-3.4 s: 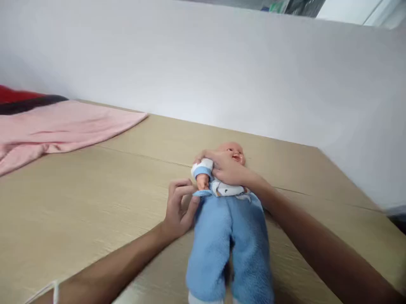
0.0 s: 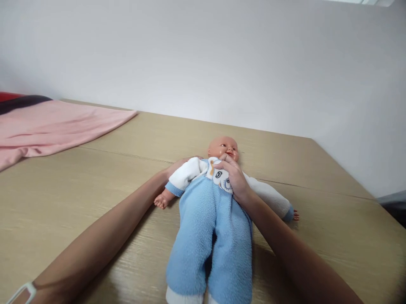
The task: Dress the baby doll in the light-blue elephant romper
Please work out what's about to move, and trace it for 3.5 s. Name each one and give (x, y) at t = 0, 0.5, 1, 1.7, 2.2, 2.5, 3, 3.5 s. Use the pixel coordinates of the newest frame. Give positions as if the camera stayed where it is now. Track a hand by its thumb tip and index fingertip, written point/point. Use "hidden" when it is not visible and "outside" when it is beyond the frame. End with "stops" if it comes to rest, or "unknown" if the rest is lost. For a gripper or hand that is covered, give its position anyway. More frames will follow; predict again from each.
right hand: (214, 164)/(224, 166) (207, 163)/(217, 164) (211, 167)/(216, 171) (213, 170)/(217, 168) (249, 191)/(247, 190) (275, 212)/(276, 193) (283, 214)/(290, 199) (263, 199)/(267, 179)

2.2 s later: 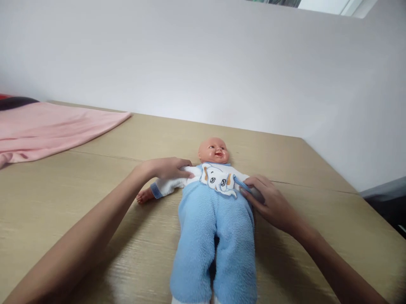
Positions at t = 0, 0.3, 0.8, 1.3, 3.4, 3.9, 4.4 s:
light-blue elephant romper: (216, 223) (216, 223) (208, 226) (212, 228) (213, 233) stops
left hand: (196, 175)/(193, 171) (188, 170)/(179, 166) (243, 189)/(242, 183) (251, 198)/(253, 199) (233, 170)/(236, 167) (229, 171)/(236, 169) (231, 173)/(237, 170)
right hand: (244, 190)/(242, 189) (269, 209)/(270, 191) (276, 211)/(283, 196) (257, 197)/(261, 178) unknown

